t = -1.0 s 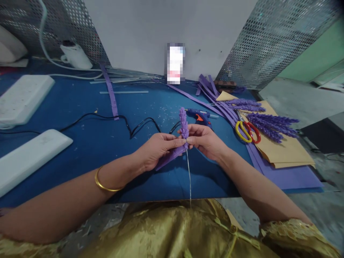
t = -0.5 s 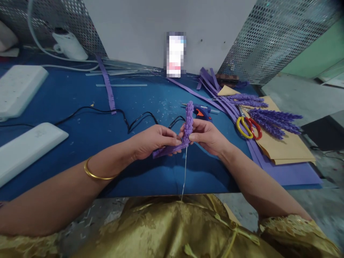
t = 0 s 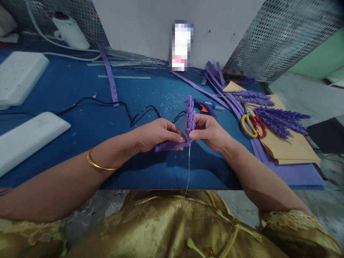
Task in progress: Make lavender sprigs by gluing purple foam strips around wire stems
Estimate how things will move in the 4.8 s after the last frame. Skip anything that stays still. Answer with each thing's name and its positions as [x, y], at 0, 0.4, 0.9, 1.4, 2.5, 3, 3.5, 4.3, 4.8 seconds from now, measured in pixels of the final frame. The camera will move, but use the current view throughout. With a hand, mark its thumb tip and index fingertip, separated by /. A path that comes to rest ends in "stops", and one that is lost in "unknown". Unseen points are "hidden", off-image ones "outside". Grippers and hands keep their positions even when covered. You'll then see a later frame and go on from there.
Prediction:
purple foam lavender sprig on wire stem: [190, 127] [183, 121] [186, 118] [184, 119] [187, 116] [187, 121] [185, 122] stops
left hand: [186, 142]/[186, 144] [183, 136]/[181, 135] [185, 134]/[184, 134] [187, 136]/[185, 136] [190, 130]/[188, 132] [184, 136]/[182, 141] [183, 136]/[182, 140] [188, 139]/[186, 137] [187, 135]/[185, 136]
right hand: [188, 138]/[189, 132] [176, 129]/[180, 124] [176, 123]/[188, 122] [174, 124]/[189, 124] [185, 122]/[187, 118] [185, 130]/[187, 126] [178, 133]/[185, 129] [178, 130]/[189, 127] [179, 127]/[186, 124]

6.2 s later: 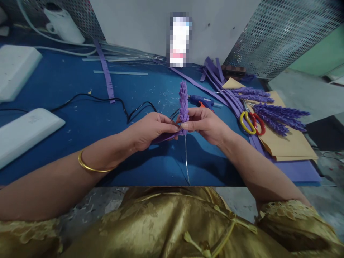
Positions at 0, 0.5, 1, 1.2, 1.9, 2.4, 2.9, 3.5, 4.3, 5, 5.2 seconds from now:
purple foam lavender sprig on wire stem: [184, 116] [185, 114] [181, 112] [169, 103] [166, 101] [166, 100] [165, 103] [165, 102] [176, 96] [177, 94] [177, 94]
left hand: [181, 131]/[180, 135] [184, 128]/[182, 130] [180, 127]/[178, 129] [173, 112]/[170, 114] [179, 110]/[172, 108] [178, 108]/[175, 108] [180, 112]/[173, 112] [179, 108]/[174, 109] [167, 93]/[156, 111] [164, 97]/[159, 96] [171, 101]/[170, 102]
right hand: [180, 127]/[179, 123] [178, 121]/[184, 121] [177, 116]/[183, 118] [173, 120]/[175, 127] [177, 124]/[172, 129] [177, 122]/[175, 130] [176, 124]/[172, 131] [179, 121]/[176, 128] [186, 113]/[181, 119] stops

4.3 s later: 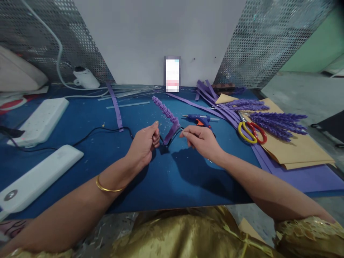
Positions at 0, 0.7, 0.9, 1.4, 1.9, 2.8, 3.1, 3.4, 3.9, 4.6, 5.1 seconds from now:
purple foam lavender sprig on wire stem: [174, 120] [175, 119] [174, 119] [169, 123] [164, 128] [160, 125] [157, 124] stops
blue hot glue gun: [200, 120] [200, 120] [200, 120] [200, 120] [200, 120] [207, 104] [212, 106] [195, 130] [189, 135] stops
left hand: [165, 120]/[158, 136] [163, 123]/[159, 122] [169, 125]/[170, 125] [172, 123]/[171, 132] [175, 129]/[176, 133] [169, 125]/[169, 128] [166, 123]/[166, 125] stops
right hand: [184, 133]/[181, 139] [185, 133]/[181, 138] [184, 132]/[180, 138] [181, 137]/[178, 144] [180, 143]/[177, 150] [204, 116]/[207, 115] [205, 113]/[202, 115] [187, 141]/[189, 139] [183, 145]/[191, 143] stops

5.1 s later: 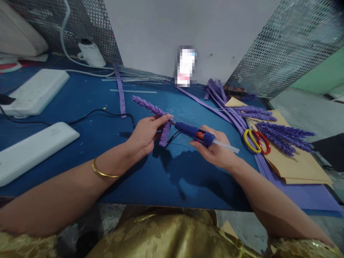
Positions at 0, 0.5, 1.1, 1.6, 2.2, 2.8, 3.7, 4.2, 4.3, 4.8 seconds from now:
purple foam lavender sprig on wire stem: [163, 115] [163, 114] [163, 114] [163, 114] [163, 114] [161, 115] [180, 129] [188, 135] [188, 135] [194, 137]
blue hot glue gun: [196, 133] [195, 134] [194, 136] [193, 137] [192, 139] [218, 113] [207, 122] stops
left hand: [175, 115]/[171, 117] [175, 115]/[171, 117] [175, 116]/[171, 117] [174, 115]/[170, 116] [175, 115]/[170, 117] [170, 114]/[168, 116] [190, 133]/[188, 136] [196, 145]/[193, 146] [196, 146]/[193, 149] [194, 151]/[193, 156]
right hand: [190, 141]/[200, 142] [189, 143]/[199, 142] [189, 145]/[198, 144] [188, 146]/[197, 145] [187, 148]/[196, 145] [215, 110]/[209, 119] [198, 126]/[193, 123] [189, 141]/[188, 137] [189, 142]/[188, 136] [193, 144]/[189, 140]

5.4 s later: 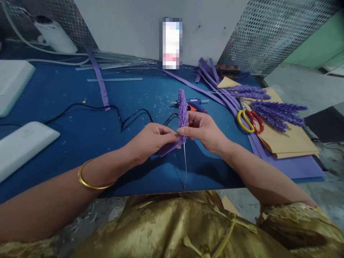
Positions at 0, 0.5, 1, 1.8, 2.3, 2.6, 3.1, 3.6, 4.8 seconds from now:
purple foam lavender sprig on wire stem: [183, 123] [183, 122] [181, 122] [179, 118] [187, 117] [185, 121] [182, 122] stops
left hand: [184, 137]/[180, 147] [184, 140]/[181, 144] [184, 141]/[183, 143] [186, 129]/[183, 133] [185, 134]/[183, 139] [183, 138]/[180, 143] [182, 137]/[180, 139] [185, 140]/[183, 139] [186, 132]/[183, 122]
right hand: [174, 132]/[184, 128] [173, 129]/[187, 127] [170, 129]/[185, 127] [181, 128]/[180, 120] [185, 126]/[183, 122] [182, 133]/[186, 130] [175, 134]/[182, 129] [174, 129]/[188, 129] [181, 122]/[180, 121]

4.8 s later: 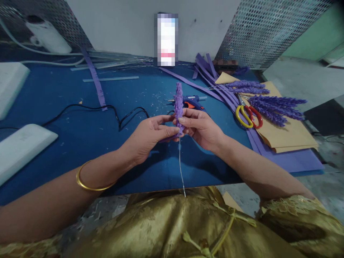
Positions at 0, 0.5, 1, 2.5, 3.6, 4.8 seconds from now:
purple foam lavender sprig on wire stem: [179, 120] [178, 117] [189, 109] [185, 115] [181, 125] [163, 112]
left hand: [183, 129]/[180, 120] [184, 133]/[180, 121] [170, 114]/[174, 119] [181, 121]/[184, 125] [185, 137]/[185, 139] [174, 120]/[171, 123]
right hand: [178, 119]/[177, 118] [173, 122]/[178, 120] [187, 109]/[190, 110] [183, 115]/[185, 116] [180, 122]/[180, 125] [173, 128]/[175, 125]

